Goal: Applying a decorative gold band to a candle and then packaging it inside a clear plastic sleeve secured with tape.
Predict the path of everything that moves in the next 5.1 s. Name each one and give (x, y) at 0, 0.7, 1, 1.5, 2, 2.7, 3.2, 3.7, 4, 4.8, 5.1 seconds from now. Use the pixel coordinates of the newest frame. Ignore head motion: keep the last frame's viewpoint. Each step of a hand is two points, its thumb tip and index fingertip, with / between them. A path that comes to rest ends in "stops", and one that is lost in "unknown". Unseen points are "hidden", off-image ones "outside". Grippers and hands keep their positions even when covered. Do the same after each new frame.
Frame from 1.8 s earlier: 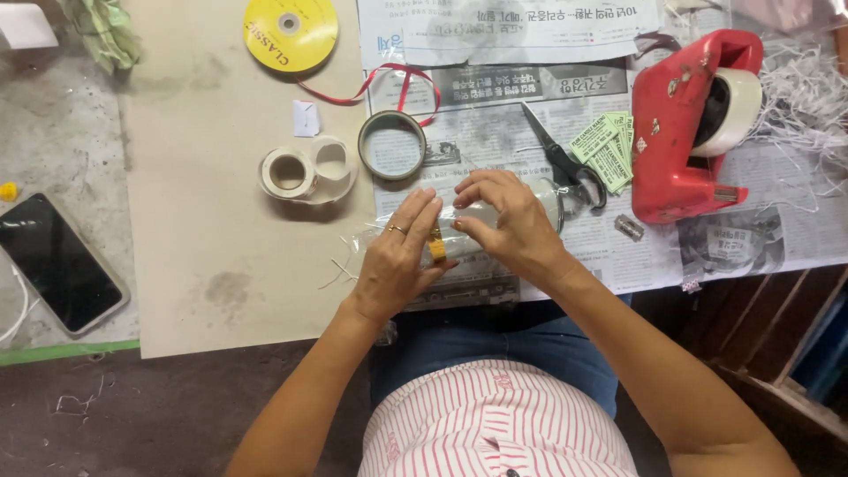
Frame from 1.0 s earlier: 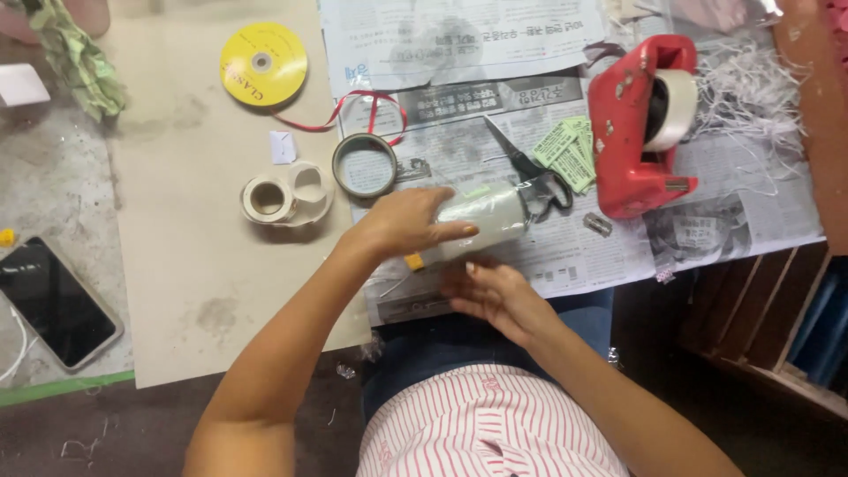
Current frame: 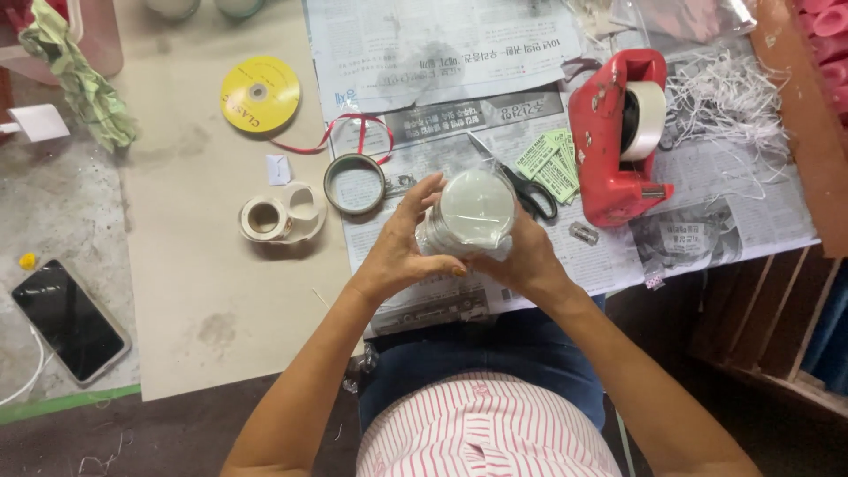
piece of clear tape: hidden hidden hidden hidden (659, 208) (491, 199) (477, 199) hidden hidden hidden hidden
piece of clear tape: hidden hidden hidden hidden hidden hidden hidden hidden (648, 184) (590, 231) (479, 197)
left hand: (466, 265)/(441, 173) (473, 199)/(486, 188) (480, 224)/(481, 195) (483, 217)/(478, 195) (484, 214)/(479, 196) (478, 207)/(477, 196) (470, 206)/(467, 204) (467, 205)/(464, 204) (470, 205)/(466, 204) (470, 203)/(470, 197) (422, 204)/(438, 165)
right hand: (458, 256)/(497, 192) (473, 220)/(473, 216) (480, 210)/(472, 210) (662, 172)/(659, 172) (656, 211)/(656, 214) (488, 224)/(494, 211) (478, 200)/(497, 168) (672, 148)/(669, 154) (657, 177)/(652, 176) (609, 225)/(602, 223) (488, 219)/(481, 208)

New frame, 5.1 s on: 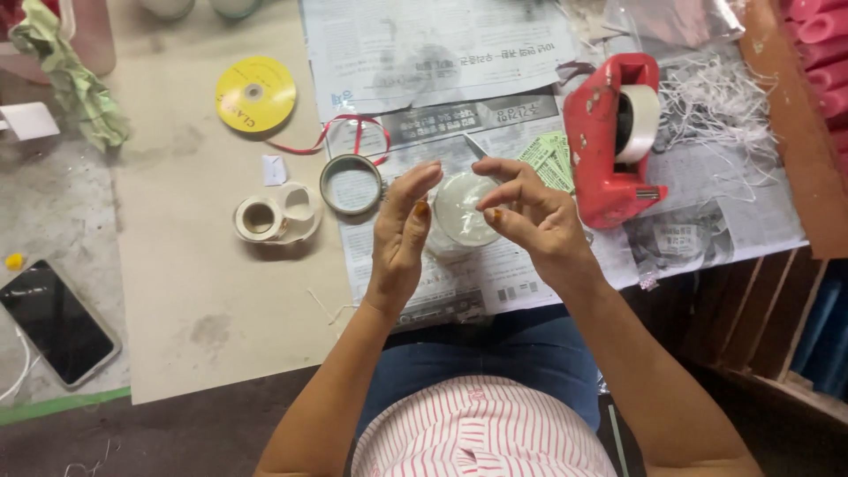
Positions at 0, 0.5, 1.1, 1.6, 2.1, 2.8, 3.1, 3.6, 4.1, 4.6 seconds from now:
white glass candle with gold band in clear plastic sleeve: (464, 213) (463, 221) (473, 246) (463, 192) (452, 204) stops
short white string: hidden hidden hidden hidden hidden hidden hidden hidden (726, 192) (682, 295)
left hand: (420, 205)/(436, 167) (413, 257)/(423, 256) (434, 219)/(469, 216) (491, 235)/(441, 146) (403, 146)/(394, 149) (456, 220)/(447, 222) (309, 276)/(323, 247) (445, 352)/(458, 342) (492, 346)/(499, 339) (576, 285)/(582, 286)
right hand: (486, 220)/(479, 210) (456, 226)/(459, 142) (489, 190)/(467, 209) (484, 233)/(494, 166) (554, 161)/(554, 165) (559, 201)/(565, 154) (745, 159)/(732, 151) (784, 167)/(768, 163) (739, 195)/(740, 204) (694, 274)/(691, 275)

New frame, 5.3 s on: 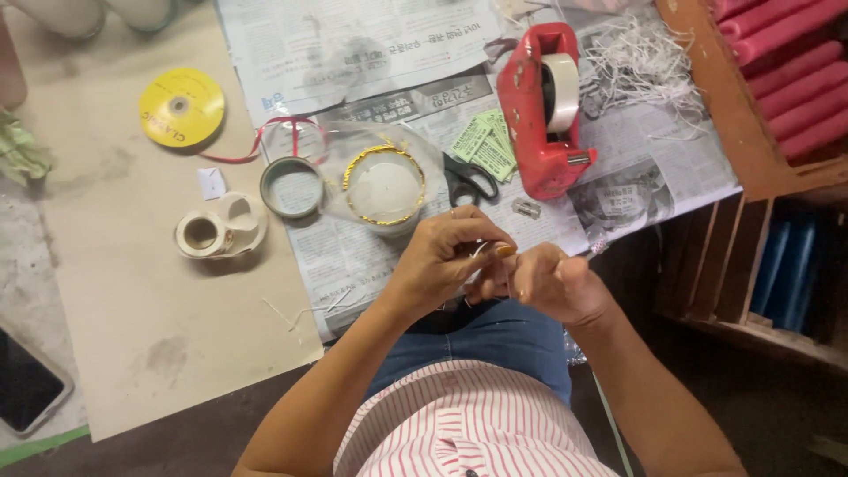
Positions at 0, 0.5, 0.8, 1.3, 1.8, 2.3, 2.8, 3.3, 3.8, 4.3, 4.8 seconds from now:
white glass candle with gold band in clear plastic sleeve: (387, 191) (387, 191) (383, 188) (384, 202) (378, 191) (387, 202) (399, 198) (400, 198) (403, 191) (403, 195) (406, 198)
short white string: (485, 252) (497, 202) hidden hidden hidden hidden hidden hidden (427, 175) (419, 160) (408, 171)
left hand: (508, 245)/(514, 242) (393, 264)/(374, 241) (407, 236)/(361, 126) (392, 179)/(395, 193) (411, 225)/(362, 134) (416, 206)/(415, 194) (411, 184)/(411, 196) (413, 184)/(410, 194) (407, 180)/(407, 195) (414, 180)/(407, 188) (405, 181)/(402, 191)
right hand: (579, 261)/(523, 302) (489, 242)/(484, 183) (390, 238)/(377, 135) (376, 211)/(371, 178) (370, 199)/(369, 196) (385, 193)/(375, 192) (408, 194)/(401, 185) (427, 218)/(458, 232) (448, 177)/(444, 179) (425, 160)/(425, 161) (414, 162)/(415, 167)

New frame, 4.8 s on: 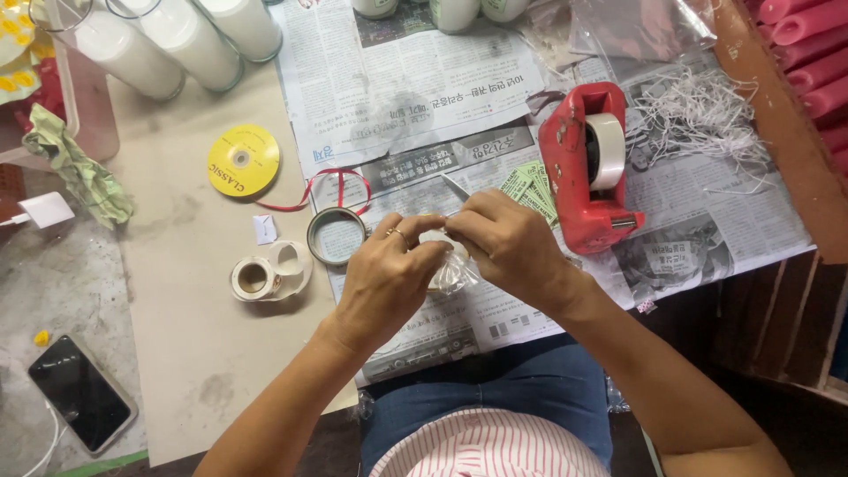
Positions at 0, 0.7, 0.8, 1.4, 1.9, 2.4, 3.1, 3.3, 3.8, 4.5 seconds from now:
white glass candle with gold band in clear plastic sleeve: (444, 258) (447, 247) (469, 243) (572, 447) (447, 234) (457, 253) (478, 231) (526, 258) (666, 467) (431, 261)
short white string: (447, 236) (467, 266) (475, 279) (509, 370) (455, 227) (467, 234) (492, 256) (487, 257) (472, 261) (451, 267)
left hand: (443, 246)/(440, 256) (445, 234)/(453, 245) (476, 240)/(476, 248) (511, 443)/(532, 461) (433, 220)/(450, 223) (450, 241)/(467, 253) (462, 225)/(486, 227) (561, 278)/(566, 270) outside (422, 258)/(433, 252)
right hand: (453, 226)/(453, 231) (482, 278)/(475, 290) (477, 301)/(473, 309) (538, 361)/(487, 330) (474, 216)/(461, 216) (492, 215)/(486, 235) (524, 249)/(519, 260) (496, 326)/(509, 327) (531, 359)/(530, 368) (478, 252)/(470, 270)

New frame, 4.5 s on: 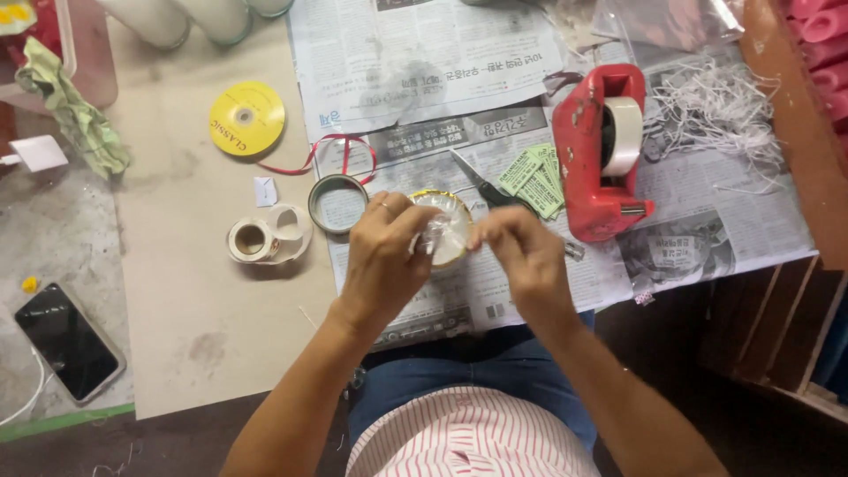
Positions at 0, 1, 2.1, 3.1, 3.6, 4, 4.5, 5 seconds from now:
white glass candle with gold band in clear plastic sleeve: (437, 231) (448, 250) (436, 246) (438, 237) stops
short white string: (457, 238) (449, 256) (424, 226) (422, 227) (440, 239) (446, 232) (438, 240) (421, 237)
left hand: (427, 229)/(439, 223) (461, 218)/(446, 221) (426, 244)/(428, 246) (399, 237)/(405, 247) (390, 250)/(398, 257) (413, 239)/(418, 249) (453, 291)/(451, 290) (391, 234)/(391, 241)
right hand: (486, 225)/(477, 242) (428, 298)/(427, 308) (423, 210)/(423, 223) (442, 203)/(452, 205) (491, 188)/(491, 200) (467, 165)/(468, 190) (430, 145)/(422, 155) (505, 240)/(509, 219)

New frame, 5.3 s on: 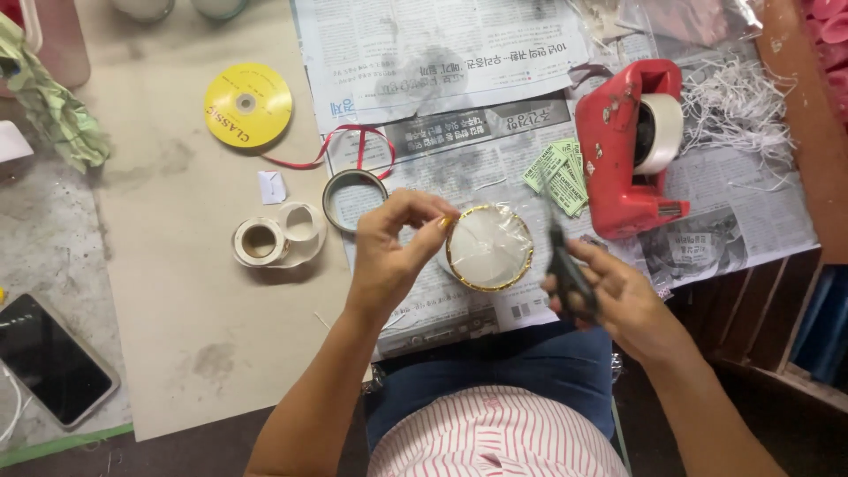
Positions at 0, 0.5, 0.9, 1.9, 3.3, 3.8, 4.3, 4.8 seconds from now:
black-handled scissors: (563, 262) (540, 314) (601, 282) hidden (486, 177) stops
thin red ribbon: (347, 127) (347, 127) (347, 127) (370, 110) (440, 237) (417, 209) (406, 176) (440, 184)
yellow ribbon spool: (248, 105) (248, 105) (248, 105) (248, 105) (248, 105) (281, 119) stops
short white string: (469, 236) (470, 258) (438, 335) stops
left hand: (454, 224)/(447, 227) (462, 278)/(462, 283) (412, 348)/(429, 285) (367, 111)/(360, 122) (472, 246)/(470, 235) (475, 241)/(489, 254) (475, 203)/(477, 202) (464, 192)/(463, 197)
right hand: (578, 295)/(557, 250) (577, 356)/(518, 322) (628, 337)/(579, 274) (429, 162)/(434, 138) (536, 252)/(537, 257) (486, 208)/(483, 208) (488, 229)/(485, 238) (490, 228)/(480, 235)

